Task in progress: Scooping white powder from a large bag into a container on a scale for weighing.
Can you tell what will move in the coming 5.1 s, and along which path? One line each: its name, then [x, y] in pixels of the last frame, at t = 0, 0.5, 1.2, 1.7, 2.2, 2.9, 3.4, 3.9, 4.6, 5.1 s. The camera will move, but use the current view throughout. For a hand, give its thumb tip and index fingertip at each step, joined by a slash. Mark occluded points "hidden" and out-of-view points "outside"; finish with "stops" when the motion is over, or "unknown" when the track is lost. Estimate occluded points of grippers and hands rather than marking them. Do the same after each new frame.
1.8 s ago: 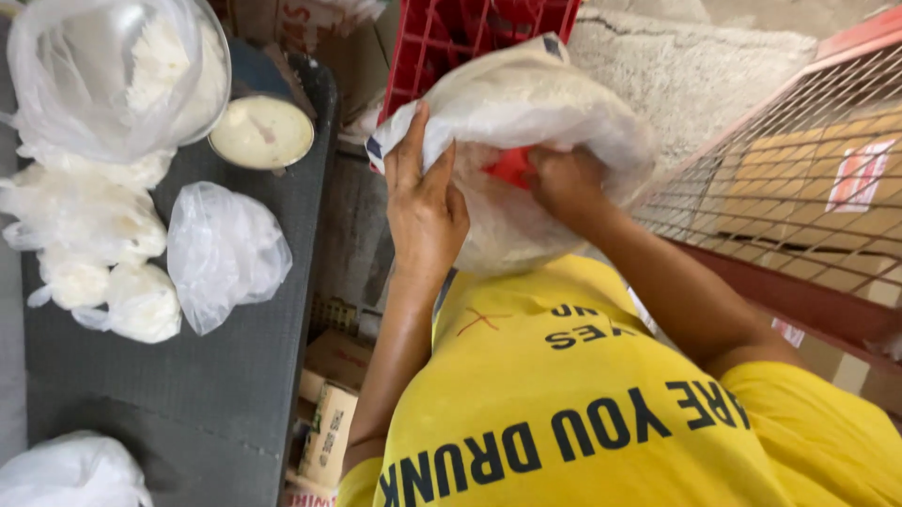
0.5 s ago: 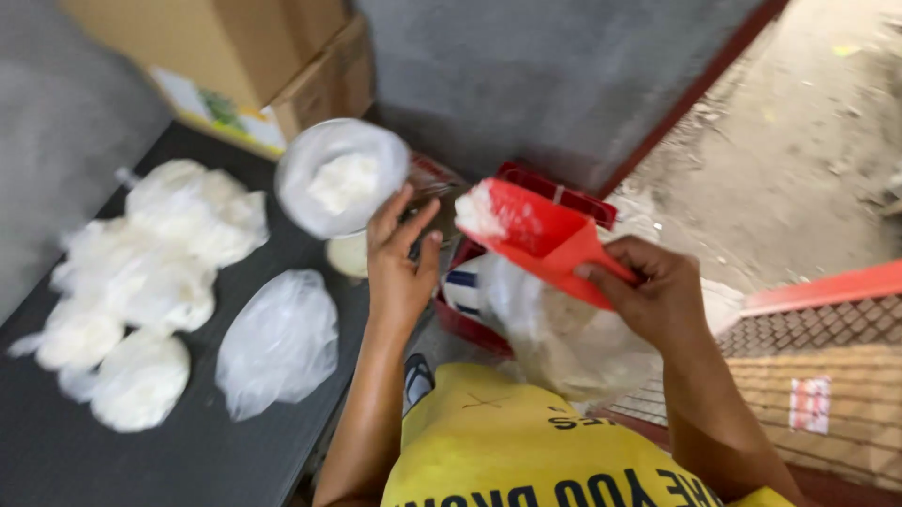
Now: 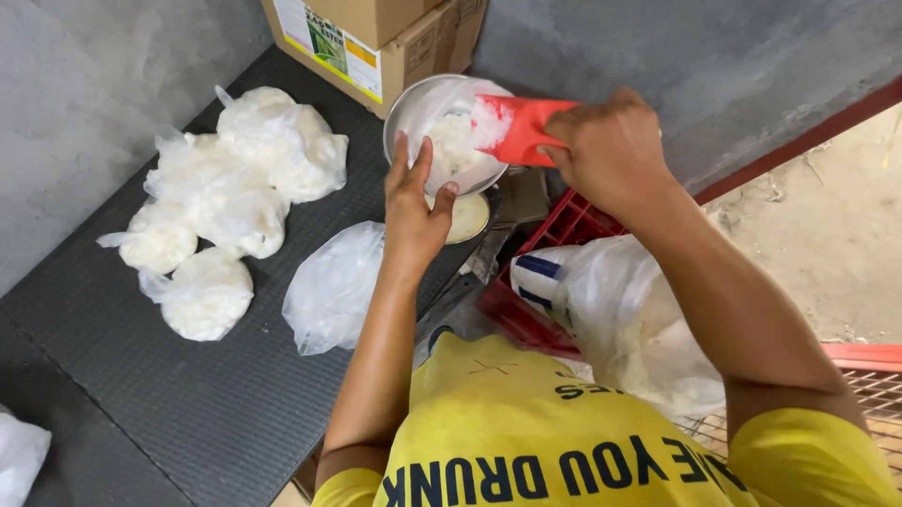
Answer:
red plastic scoop: [524, 130] [496, 103] [495, 104] [510, 129] [839, 311] [765, 314] stops
large white plastic-lined sack of powder: [627, 317] [627, 317] [627, 317] [627, 317] [627, 317] [647, 312] [618, 236] [641, 279] [605, 317] [612, 321]
left hand: [450, 185]/[427, 138] [448, 178]/[425, 129] [453, 182]/[429, 131] [457, 182]/[431, 130] [556, 269]/[545, 224] [609, 332]/[564, 287] [505, 233]/[502, 231] [541, 258]/[542, 255] [559, 263]/[544, 232] [577, 241]/[566, 243]
right hand: [543, 152]/[558, 138] [511, 130]/[529, 113] [516, 137]/[530, 118] [536, 151]/[545, 140] [811, 349]/[823, 349] [725, 312]/[783, 279] [726, 214]/[748, 206] [727, 243]/[741, 241] [700, 252]/[687, 275] [768, 326]/[748, 323]

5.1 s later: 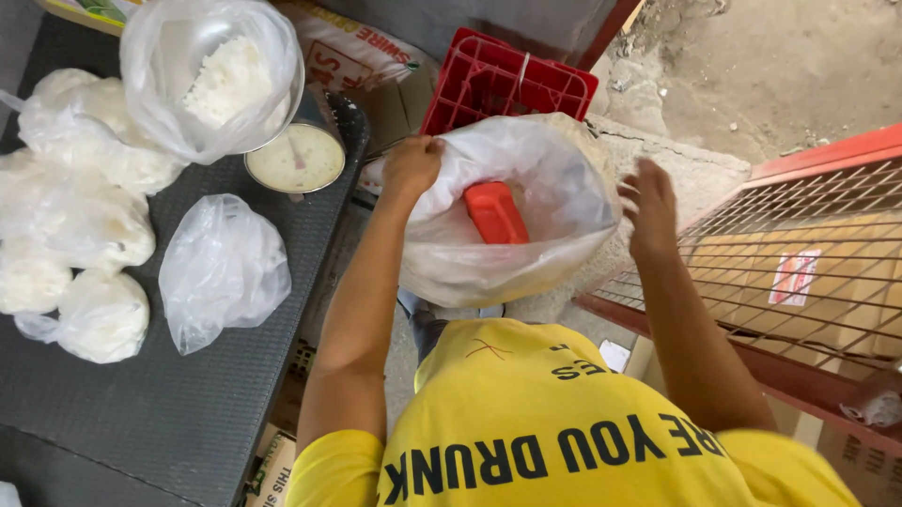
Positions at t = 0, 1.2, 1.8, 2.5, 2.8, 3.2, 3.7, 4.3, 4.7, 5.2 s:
red plastic scoop: [496, 214] [496, 214] [496, 214] [496, 214] [496, 214] [496, 214] [496, 214] [496, 214] [496, 214] [500, 189]
large white plastic-lined sack of powder: [510, 211] [487, 204] [488, 189] [508, 189] [517, 194] [531, 191] [513, 199] [493, 155] [510, 178] [529, 182]
left hand: [441, 142]/[436, 148] [451, 237]/[398, 228] [438, 214]/[449, 208] [386, 230]/[347, 192] [434, 224]/[387, 164] [458, 185]/[417, 115] [423, 141]/[417, 122] [390, 200]/[371, 163] [432, 219]/[367, 150] [434, 169]/[421, 146]
right hand: [647, 164]/[639, 164] [528, 225]/[585, 160] [492, 187]/[533, 142] [608, 118]/[634, 82] [545, 205]/[574, 150] [522, 235]/[522, 202] [542, 194]/[547, 156] [514, 78]/[499, 59] [506, 178]/[516, 117] [504, 226]/[497, 194]

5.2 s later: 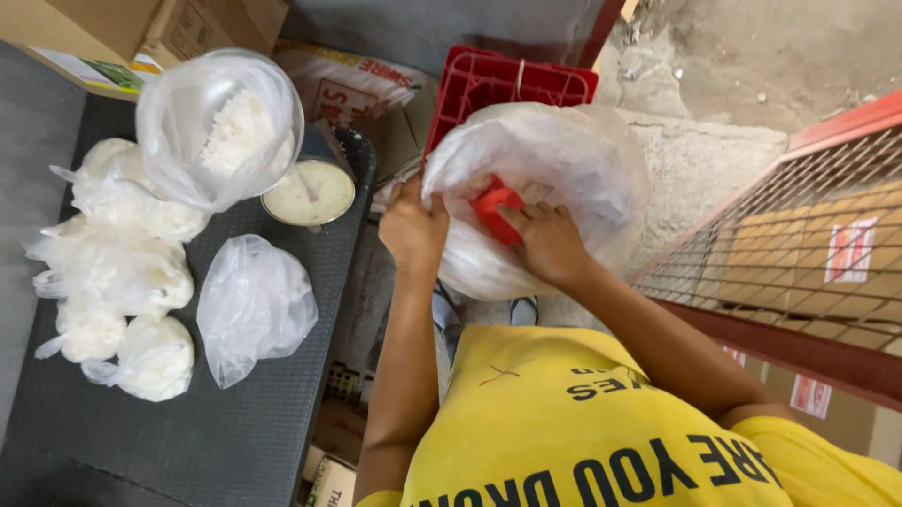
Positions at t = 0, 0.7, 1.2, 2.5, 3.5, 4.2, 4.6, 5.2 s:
red plastic scoop: [499, 211] [498, 219] [517, 231] [527, 232] [203, 147] [176, 139] [175, 158] [171, 141]
large white plastic-lined sack of powder: [533, 197] [530, 203] [540, 220] [531, 214] [498, 220] stops
left hand: [437, 196]/[422, 175] [433, 200]/[424, 191] [449, 240]/[434, 200] [451, 239]/[421, 206] [203, 227]/[136, 201] [183, 255]/[140, 222] [181, 246]/[137, 215] [170, 243]/[124, 213]
right hand: [514, 242]/[503, 211] [503, 238]/[509, 191] [534, 256]/[527, 227] [553, 254]/[565, 229] [207, 152]/[192, 138] [174, 155]/[166, 136] [179, 173]/[163, 156] [169, 140]/[172, 141]

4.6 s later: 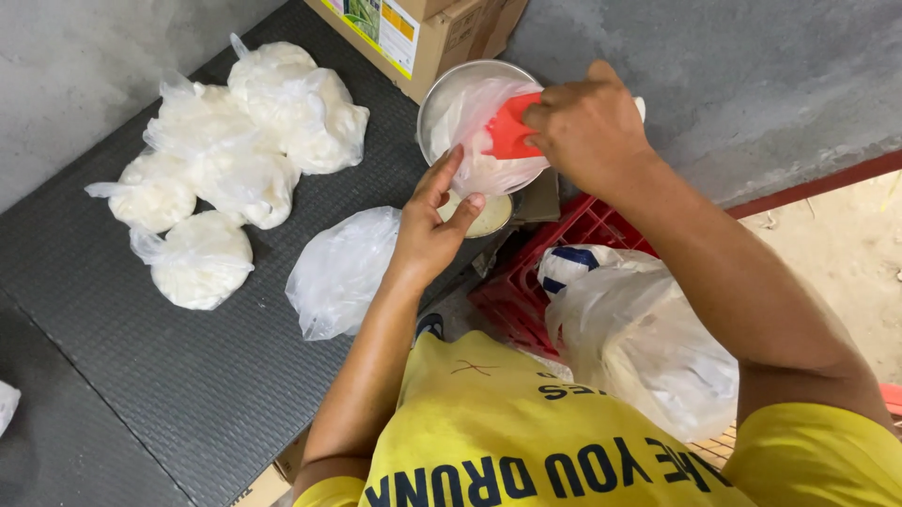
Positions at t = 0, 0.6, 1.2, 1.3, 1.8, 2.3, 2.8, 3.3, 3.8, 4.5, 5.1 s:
red plastic scoop: [514, 127] [532, 116] [574, 130] [586, 128] [719, 249] [803, 380] [769, 394] [719, 376] [713, 298] [667, 319] [662, 315]
left hand: [480, 200]/[460, 148] [472, 190]/[451, 139] [494, 194]/[472, 137] [494, 196]/[473, 139] [564, 236]/[546, 178] [685, 383]/[697, 337] [628, 373]/[615, 314] [633, 384]/[620, 325] [621, 373]/[603, 318] [640, 404]/[629, 350] [633, 401]/[620, 349]
right hand: [530, 147]/[535, 128] [563, 124]/[567, 128] [601, 151]/[613, 138] [608, 160]/[629, 143] [751, 292]/[766, 285] [830, 429]/[844, 432] [794, 434]/[801, 433] [728, 405]/[765, 367] [718, 308]/[741, 285] [670, 350]/[663, 327] [660, 339]/[648, 317]

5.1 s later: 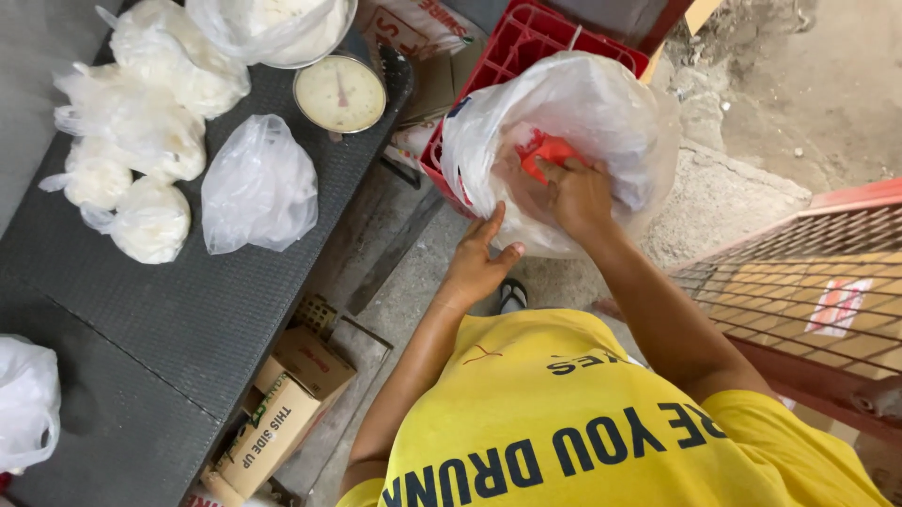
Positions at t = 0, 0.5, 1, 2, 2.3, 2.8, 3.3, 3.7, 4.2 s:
red plastic scoop: [548, 156] [565, 183] [573, 206] [306, 34] [274, 27] [272, 33] [266, 44] [274, 50] [378, 50]
left hand: [520, 248]/[499, 203] [514, 253]/[498, 206] [496, 236]/[467, 181] [300, 124]/[237, 75] [291, 130]/[232, 77] [289, 129]/[236, 76] [287, 123]/[239, 70] [284, 127]/[222, 67] [289, 121]/[206, 74]
right hand: [554, 181]/[537, 164] [593, 202]/[589, 177] [610, 245]/[614, 215] [357, 53]/[326, 25] [320, 37]/[286, 17] [315, 40]/[284, 27] [304, 52]/[274, 37] [306, 49]/[281, 38] [434, 79]/[426, 47]

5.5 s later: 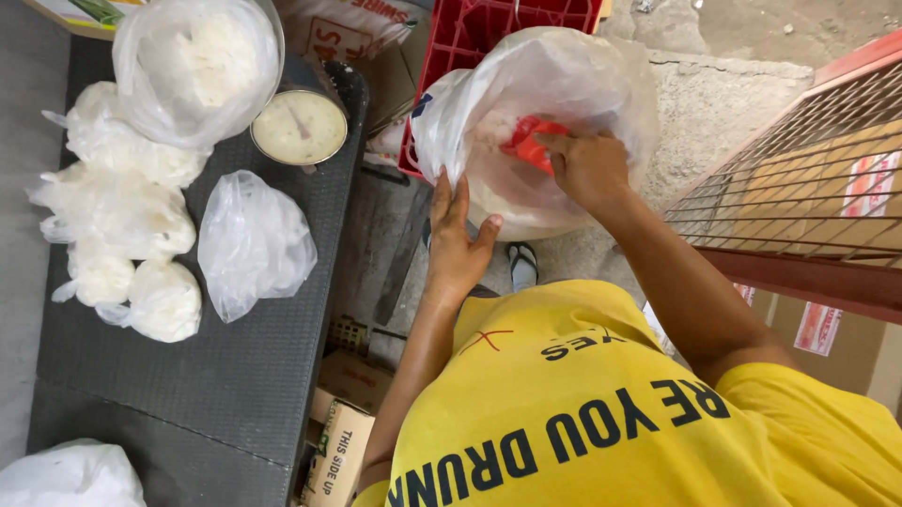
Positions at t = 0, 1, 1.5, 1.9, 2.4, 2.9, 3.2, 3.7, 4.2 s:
red plastic scoop: [536, 144] [538, 148] [555, 157] [371, 106] [186, 99] [173, 97] [174, 93] [164, 97] [168, 100]
left hand: [498, 222]/[462, 179] [503, 217]/[483, 175] [493, 213]/[465, 164] [358, 194]/[292, 143] [231, 185]/[166, 166] [242, 189]/[181, 164] [236, 192]/[174, 166] [234, 193]/[173, 167] [227, 192]/[167, 165]
right hand: [555, 152]/[540, 140] [565, 168]/[550, 143] [603, 186]/[600, 154] [440, 120]/[421, 83] [236, 88]/[197, 83] [208, 80]/[167, 80] [218, 75]/[183, 76] [204, 82]/[181, 89] [213, 83]/[176, 82]

